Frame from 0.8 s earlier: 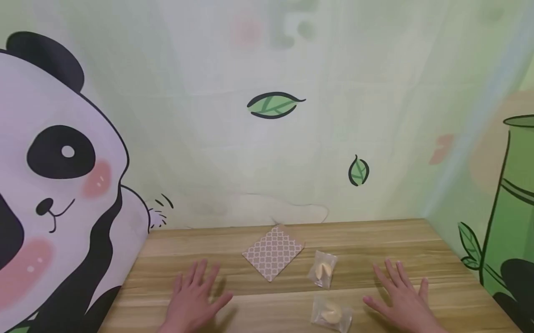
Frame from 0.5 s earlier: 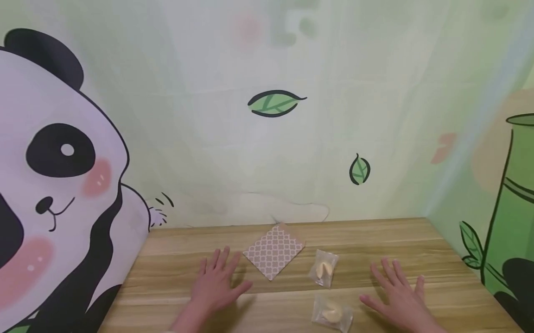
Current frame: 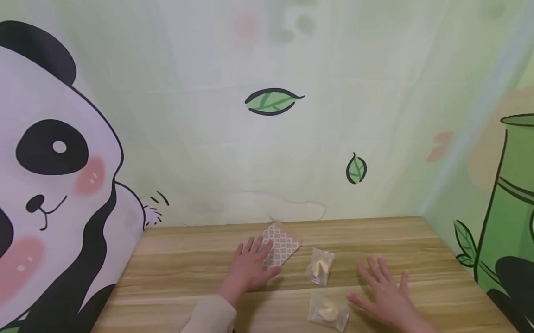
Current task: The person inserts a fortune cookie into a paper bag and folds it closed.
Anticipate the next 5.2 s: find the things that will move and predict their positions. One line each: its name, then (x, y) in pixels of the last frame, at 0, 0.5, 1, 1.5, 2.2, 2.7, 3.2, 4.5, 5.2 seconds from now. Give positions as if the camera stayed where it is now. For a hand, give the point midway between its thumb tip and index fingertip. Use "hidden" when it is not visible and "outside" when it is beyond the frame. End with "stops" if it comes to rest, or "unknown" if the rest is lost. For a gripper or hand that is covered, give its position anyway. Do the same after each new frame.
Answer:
patterned paper bag: (274, 248) (273, 247) (270, 249) (266, 274) (258, 299) (256, 301) (254, 302) (255, 299) (255, 296)
left hand: (272, 247) (276, 246) (272, 250) (263, 278) (252, 302) (250, 304) (249, 303) (265, 288) (263, 286)
right hand: (343, 271) (338, 271) (336, 272) (330, 270) (307, 273) (277, 284) (276, 288) (276, 288) (291, 278)

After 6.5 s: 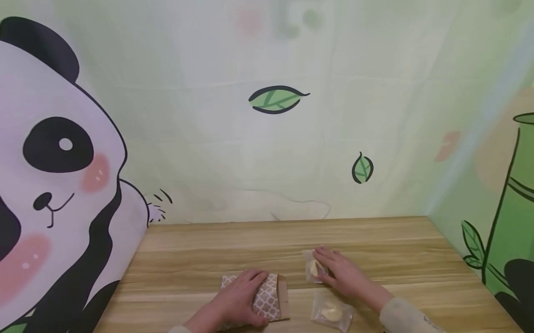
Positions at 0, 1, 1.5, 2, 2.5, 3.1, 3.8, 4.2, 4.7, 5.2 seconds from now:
patterned paper bag: (258, 298) (258, 297) (257, 297) (257, 297) (259, 295) (262, 292) (264, 291) (266, 293) (267, 293) (270, 290)
fortune cookie in clear wrapper: (316, 266) (314, 267) (314, 266) (314, 266) (309, 266) (294, 281) (291, 286) (290, 286) (289, 287) hidden
left hand: (266, 287) (266, 286) (266, 286) (266, 286) (267, 284) (268, 280) (270, 280) (273, 282) (274, 282) (276, 279)
right hand: (309, 257) (312, 247) (309, 250) (307, 254) (304, 253) (291, 268) (287, 271) stops

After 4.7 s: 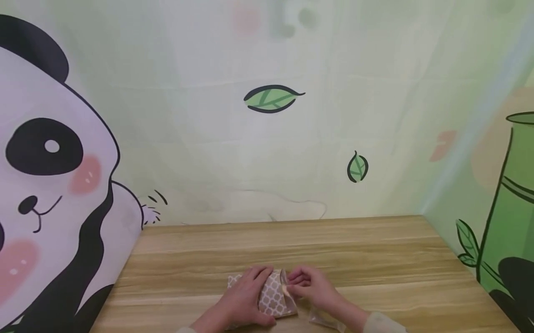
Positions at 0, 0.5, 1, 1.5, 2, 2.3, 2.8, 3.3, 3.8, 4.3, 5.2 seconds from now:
patterned paper bag: (264, 294) (267, 291) (267, 292) (265, 293) (264, 293) (264, 293) (264, 293) (271, 295) (274, 296) stops
fortune cookie in clear wrapper: (326, 316) (326, 316) (326, 316) (326, 316) (326, 316) (328, 310) (325, 308) (308, 284) (303, 283) (299, 287) (295, 288)
right hand: (284, 274) (283, 274) (294, 271) (317, 281) (317, 285) (316, 289) (314, 295) (303, 273) (296, 273) (297, 274) (289, 278)

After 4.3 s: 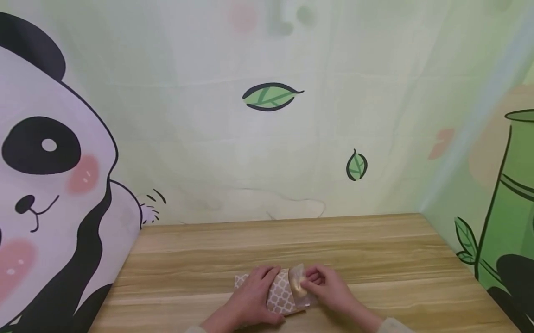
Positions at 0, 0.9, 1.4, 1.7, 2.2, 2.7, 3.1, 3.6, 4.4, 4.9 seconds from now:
patterned paper bag: (273, 294) (276, 294) (277, 294) (278, 293) (280, 284) (282, 280) (284, 283) (290, 279) (291, 277) (291, 275)
left hand: (278, 282) (281, 280) (280, 279) (282, 278) (281, 266) (281, 257) (273, 249) (269, 244) stops
right hand: (296, 272) (288, 276) (291, 269) (295, 265) (304, 269) (293, 258) (296, 252) (303, 245) stops

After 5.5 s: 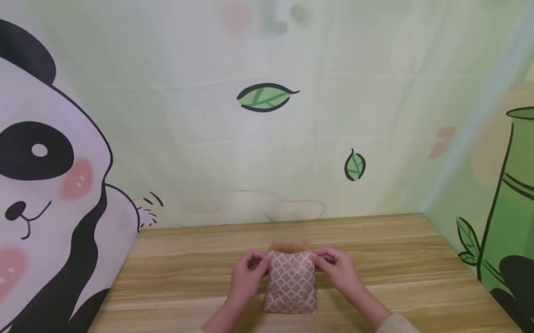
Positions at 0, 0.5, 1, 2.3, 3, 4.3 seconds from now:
patterned paper bag: (291, 279) (291, 282) (292, 281) (296, 288) (299, 292) (300, 292)
left hand: (266, 249) (269, 246) (267, 250) (268, 254) (272, 256) (274, 257)

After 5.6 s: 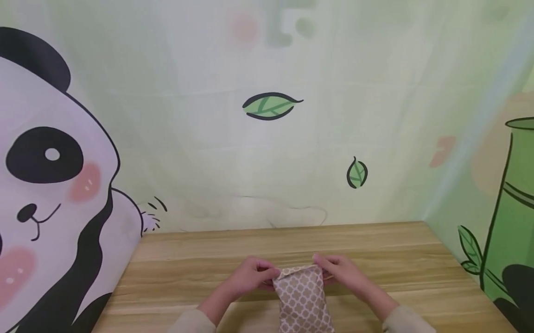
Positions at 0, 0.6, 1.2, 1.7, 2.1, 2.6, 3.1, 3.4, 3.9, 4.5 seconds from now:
patterned paper bag: (303, 301) (301, 304) (299, 304) (298, 305) (300, 306) (298, 305) (297, 305) (297, 305) (296, 306) (289, 314)
right hand: (308, 253) (306, 264) (305, 265) (299, 265) (297, 268) (295, 268) (302, 268) (304, 268) (306, 272) (307, 285)

